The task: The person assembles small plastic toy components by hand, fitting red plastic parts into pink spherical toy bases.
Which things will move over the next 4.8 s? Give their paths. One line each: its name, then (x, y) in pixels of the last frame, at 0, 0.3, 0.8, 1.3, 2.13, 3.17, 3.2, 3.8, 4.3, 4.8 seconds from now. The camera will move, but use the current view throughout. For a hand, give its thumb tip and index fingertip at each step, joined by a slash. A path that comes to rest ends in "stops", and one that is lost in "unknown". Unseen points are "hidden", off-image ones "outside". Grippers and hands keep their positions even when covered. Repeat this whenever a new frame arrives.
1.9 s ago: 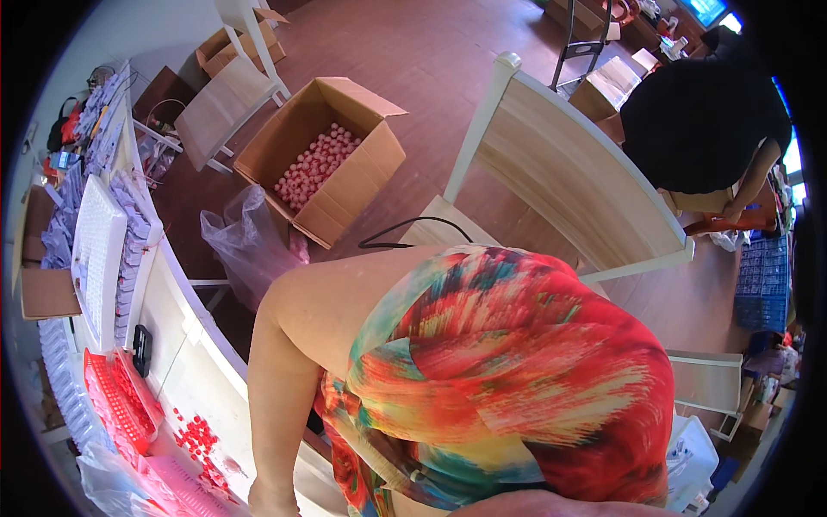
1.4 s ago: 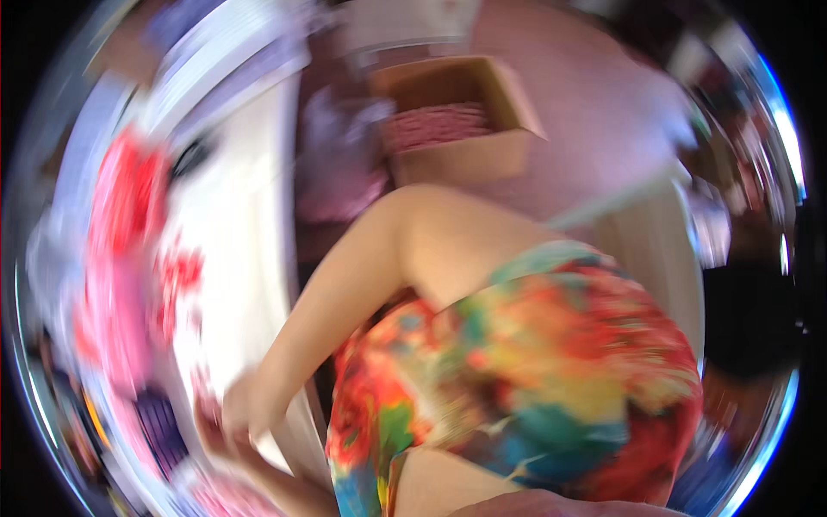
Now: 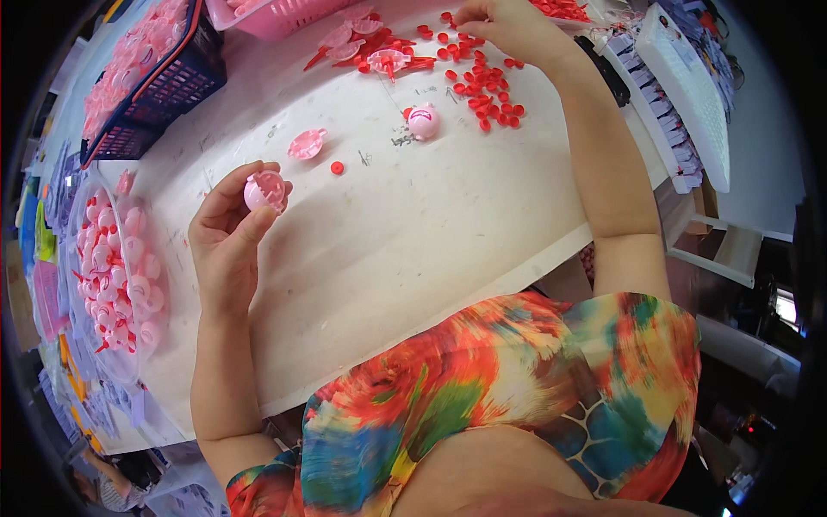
plain pink half shell: (265, 193) (263, 197) (239, 194) (292, 190) (295, 186) (287, 170) stops
pink half shell with smile print: (388, 61) (388, 61) (388, 61) (358, 59) (376, 56) (372, 167) (372, 167) (359, 165) (369, 187) (364, 176)
red pointed tip: hidden hidden hidden hidden hidden (345, 122) (344, 126) (319, 101) stops
left hand: (268, 210)/(257, 167) (263, 206)/(257, 170) (232, 210)/(232, 158) (289, 196)/(285, 161) (296, 194)/(294, 159) (283, 181)/(286, 145) (281, 180)/(284, 145) (273, 176)/(275, 143) (284, 178)/(279, 144) (275, 186)/(273, 146)
right hand: (464, 30)/(462, 30) (434, 40)/(429, 34) (418, 78)/(406, 67) (395, 63)/(383, 48) (386, 39)/(388, 47) (360, 139)/(372, 146) (357, 146)/(369, 147) (363, 166)/(371, 142) (386, 182)/(376, 158) (370, 178)/(382, 154)

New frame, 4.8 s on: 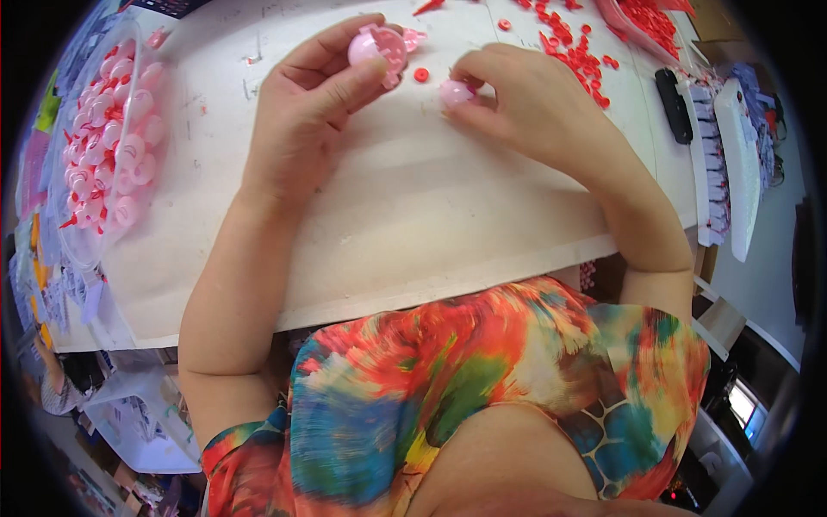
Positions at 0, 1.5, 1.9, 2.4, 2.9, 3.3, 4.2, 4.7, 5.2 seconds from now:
plain pink half shell: (379, 52) (410, 83) (405, 85) (398, 83) (390, 81) (397, 85) (395, 73) (411, 89) (430, 113)
pink half shell with smile print: (456, 94) (428, 82) (420, 83) (411, 81) (401, 79) (408, 82) (414, 72) (429, 88) (438, 107)
left hand: (370, 56)/(375, 22) (425, 114)/(416, 50) (413, 110)/(397, 64) (405, 101)/(393, 55) (396, 91)/(389, 48) (409, 96)/(401, 59) (404, 82)/(401, 43) (417, 98)/(419, 55) (440, 129)/(441, 83)
right hand: (464, 99)/(480, 83) (450, 96)/(441, 64) (441, 95)/(435, 79) outside (569, 31)/(570, 24) (559, 27)/(568, 24) (470, 107)/(464, 98) (484, 103)/(474, 92) (482, 108)/(469, 87)

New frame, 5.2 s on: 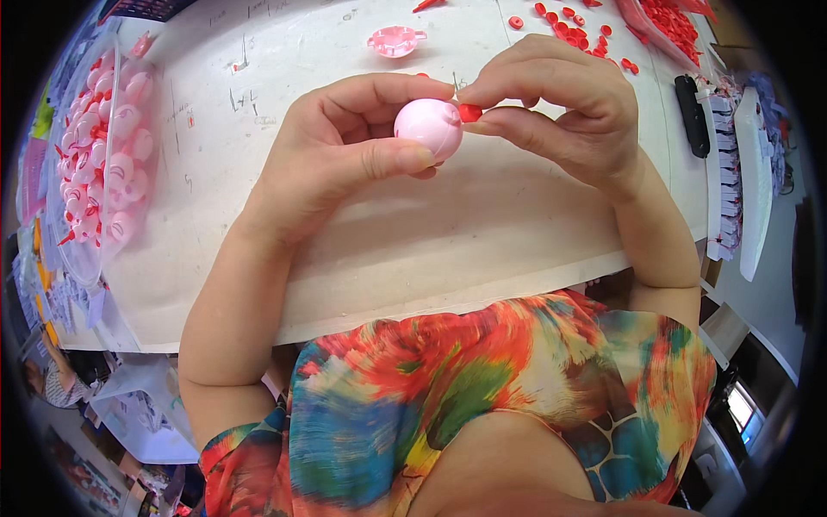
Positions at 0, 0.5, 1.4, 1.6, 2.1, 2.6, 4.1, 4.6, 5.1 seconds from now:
plain pink half shell: (426, 131) (439, 137) (442, 134) (439, 136) (446, 131) (435, 145) (403, 114) (404, 111) (403, 95)
pink half shell with smile print: (435, 124) (445, 130) (448, 126) (444, 128) (452, 127) (441, 140) (410, 110) (395, 120) (398, 107)
small red cap: (469, 112) (470, 119) (475, 120) (463, 119) (467, 110) (459, 132) (375, 92) hidden hidden
left hand: (436, 155)/(440, 91) (435, 142)/(451, 94) (416, 114)/(452, 95) (416, 108)/(449, 101) (415, 105)/(460, 107) (406, 105)/(445, 112) (419, 141)/(407, 81) (410, 144)/(409, 90) (405, 100)/(412, 63)
right hand: (487, 123)/(472, 101) (485, 128)/(467, 102) (480, 132)/(466, 99) (472, 123)/(458, 98) (484, 109)/(463, 95) (468, 131)/(466, 121) outside/(647, 6) (669, 19)/(664, 17) (599, 7)/outside

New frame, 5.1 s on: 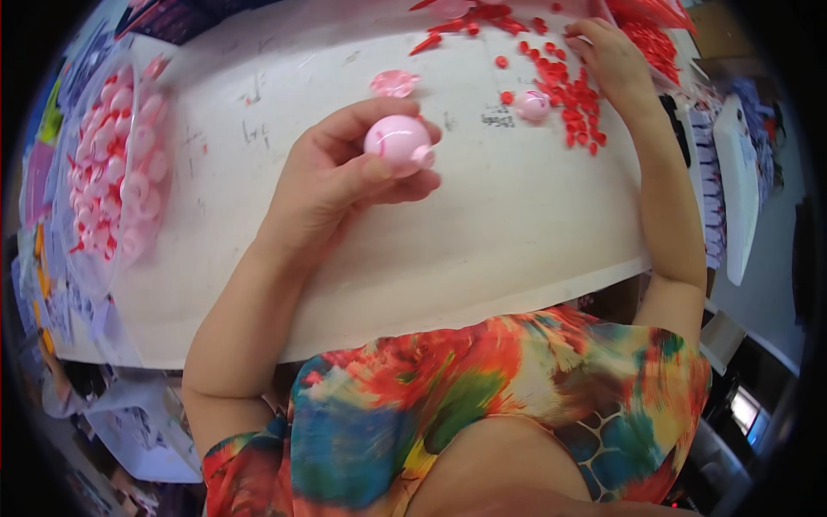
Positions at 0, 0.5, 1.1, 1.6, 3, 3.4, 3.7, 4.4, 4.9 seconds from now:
plain pink half shell: (398, 138) (399, 126) (403, 133) (405, 135) (247, 69) hidden hidden hidden hidden
pink half shell with smile print: (394, 149) (395, 132) (397, 125) (401, 128) (253, 63) hidden hidden hidden hidden
red pointed tip: hidden (455, 110) (447, 126) (446, 127) (304, 46) hidden hidden hidden hidden
pink toothed half shell: (394, 84) (394, 84) (394, 84) (394, 84) (394, 84) (394, 84) (394, 84) (394, 84) (374, 65)
left hand: (400, 144)/(405, 107) (402, 132)/(404, 92) (407, 138)/(407, 104) (411, 140)/(411, 106) (268, 91)/(235, 35) (63, 184)/(48, 187) unknown
right hand: (575, 37)/(573, 28) (472, 121)/(460, 98) (468, 131)/(459, 116) (462, 139)/(456, 123) (477, 132)/(462, 118) (445, 151)/(437, 137) (441, 169)/(434, 159) (429, 171)/(426, 163) (446, 99)/(433, 96)

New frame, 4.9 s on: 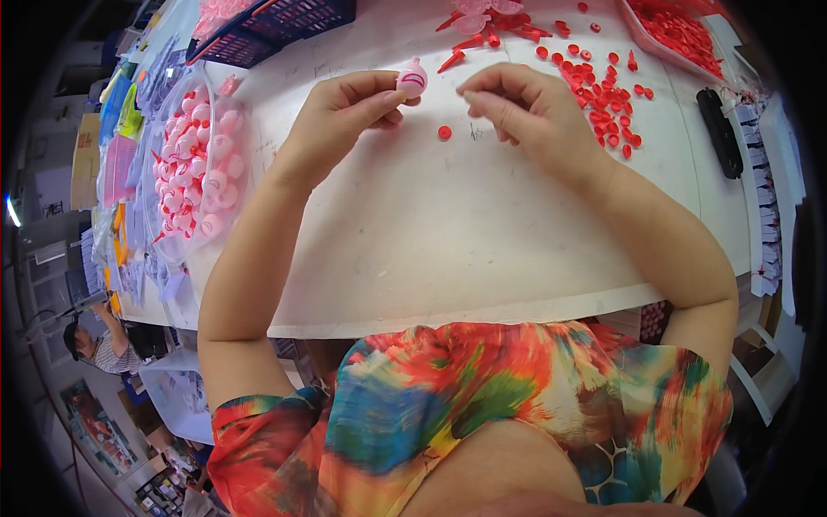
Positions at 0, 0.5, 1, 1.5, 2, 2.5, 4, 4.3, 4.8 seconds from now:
pink toothed half shell: (412, 80) (446, 105) (437, 130) (400, 116) (400, 111) (409, 108) (385, 71) (350, 67) (312, 71)
pink half shell with smile print: hidden hidden hidden outside (464, 13) (513, 159) stops
handful of pink half shells: hidden hidden hidden hidden hidden hidden hidden outside (350, 35)
left hand: (402, 99)/(412, 90) (425, 109)/(450, 114) (420, 115)/(437, 107) (393, 103)/(409, 92) (394, 99)/(416, 88) (406, 98)/(425, 86) (420, 81)/(428, 56) (353, 59)/(364, 48) (313, 64)/(322, 58)
right hand: (474, 106)/(467, 104) (472, 98)/(470, 99) (471, 147)/(459, 143) (523, 13)/outside (504, 7)/(483, 9) (511, 18)/(510, 21) outside outside (369, 41)/(363, 46)

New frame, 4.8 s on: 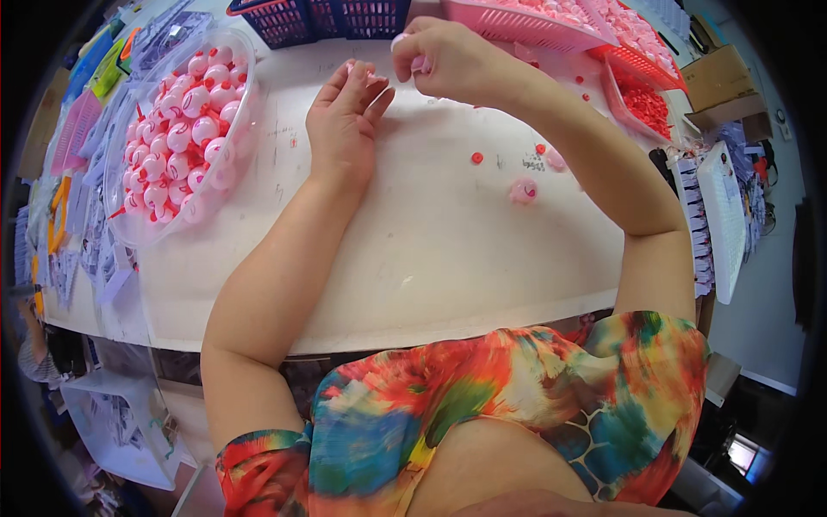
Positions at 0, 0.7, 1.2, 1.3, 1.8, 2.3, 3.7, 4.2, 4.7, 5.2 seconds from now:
pink toothed half shell: (364, 74) (365, 73) (372, 75) (373, 76) (439, 116) (430, 117) (437, 121) (444, 133) (442, 138) (438, 135)
handful of pink half shells: (411, 54) (422, 85) stops
pink half shell with smile print: hidden (440, 104) (461, 111) (451, 174) (478, 133) (472, 122) (471, 125) (464, 136) stops
left hand: (360, 68)/(360, 67) (359, 68)/(363, 66) (367, 72)/(368, 67) (368, 71)/(368, 65) (433, 109)/(442, 89) (437, 130)/(437, 99) (443, 133)/(438, 100) (452, 148)/(450, 111) (448, 154)/(443, 113) (445, 148)/(442, 113)
right hand: (418, 65)/(409, 68) (448, 88)/(445, 77) (476, 111)/(459, 120) (472, 151)/(450, 162) (501, 111)/(466, 122) (468, 133)/(467, 121) (475, 132)/(466, 105) (472, 143)/(465, 125) (470, 143)/(457, 138) (474, 144)/(462, 136)

